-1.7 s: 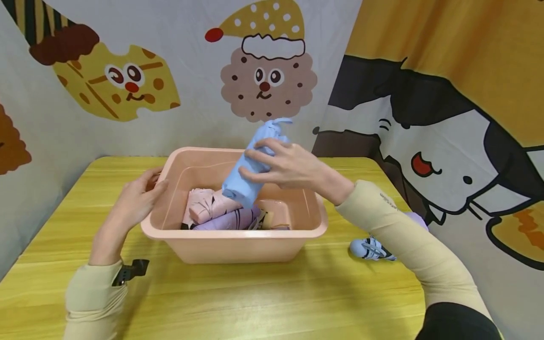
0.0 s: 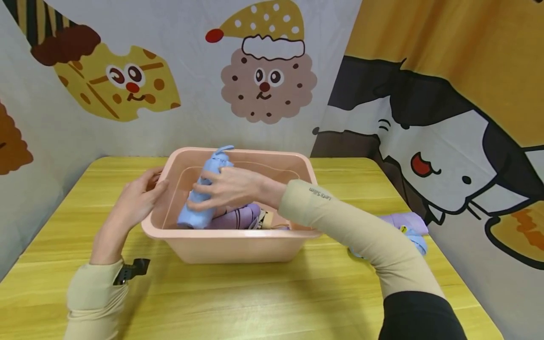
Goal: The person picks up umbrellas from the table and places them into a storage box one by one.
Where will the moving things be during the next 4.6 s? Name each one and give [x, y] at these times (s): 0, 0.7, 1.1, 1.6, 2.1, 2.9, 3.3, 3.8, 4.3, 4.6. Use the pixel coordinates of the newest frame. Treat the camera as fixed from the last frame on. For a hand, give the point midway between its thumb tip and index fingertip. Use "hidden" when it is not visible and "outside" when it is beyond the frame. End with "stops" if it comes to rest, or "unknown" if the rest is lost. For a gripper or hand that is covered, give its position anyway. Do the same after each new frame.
lavender folded umbrella: [402, 223] [402, 223] [402, 223] [402, 223] [402, 223] [382, 217] [383, 215] [381, 212] stops
right hand: [199, 203] [210, 200] [254, 176] [341, 177] [386, 220] [380, 223] [378, 220] [379, 219] [376, 217] [377, 215]

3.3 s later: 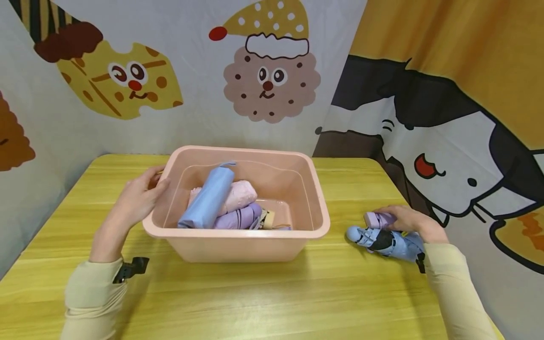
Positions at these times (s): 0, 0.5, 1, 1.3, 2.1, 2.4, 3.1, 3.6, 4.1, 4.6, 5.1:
lavender folded umbrella: [390, 220] [389, 219] [389, 216] [389, 214] [391, 195] [386, 186] [369, 167] [350, 155] [325, 145] [296, 141] [256, 149]
right hand: [381, 221] [381, 221] [379, 219] [380, 216] [381, 196] [375, 188] [356, 172] [336, 160] [308, 153] [280, 151] [240, 164]

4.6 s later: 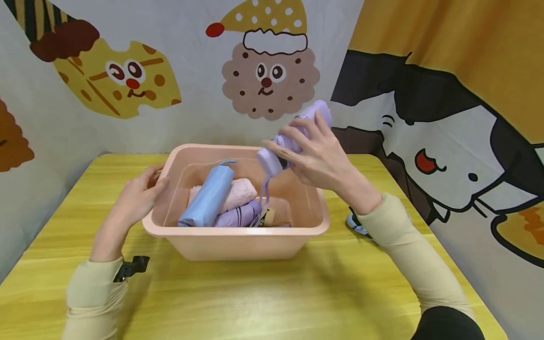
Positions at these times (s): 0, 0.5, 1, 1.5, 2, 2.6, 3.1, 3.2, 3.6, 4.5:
lavender folded umbrella: [295, 138] [254, 147] [221, 165] [199, 184] [196, 189] [185, 198] stops
blue and black patterned umbrella: [359, 226] [359, 226] [359, 226] [359, 226] [359, 226] [359, 226] [359, 226] [359, 226] [359, 226] [381, 233]
right hand: [279, 148] [239, 162] [199, 199] [189, 211] [189, 208] [194, 211] [256, 193] [279, 189] [332, 191] [369, 232]

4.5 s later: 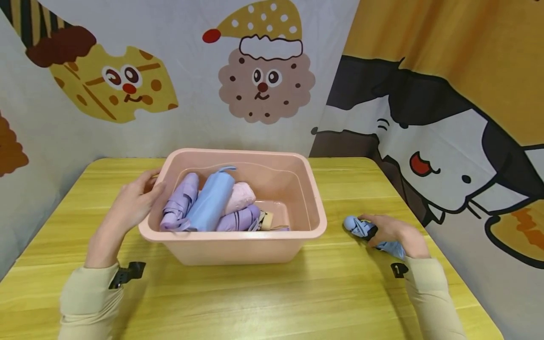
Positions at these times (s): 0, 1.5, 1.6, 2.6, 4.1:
blue and black patterned umbrella: [377, 235] [363, 210] [363, 207] [358, 189] [303, 153]
right hand: [365, 234] [354, 211] [354, 208] [341, 189] [280, 158]

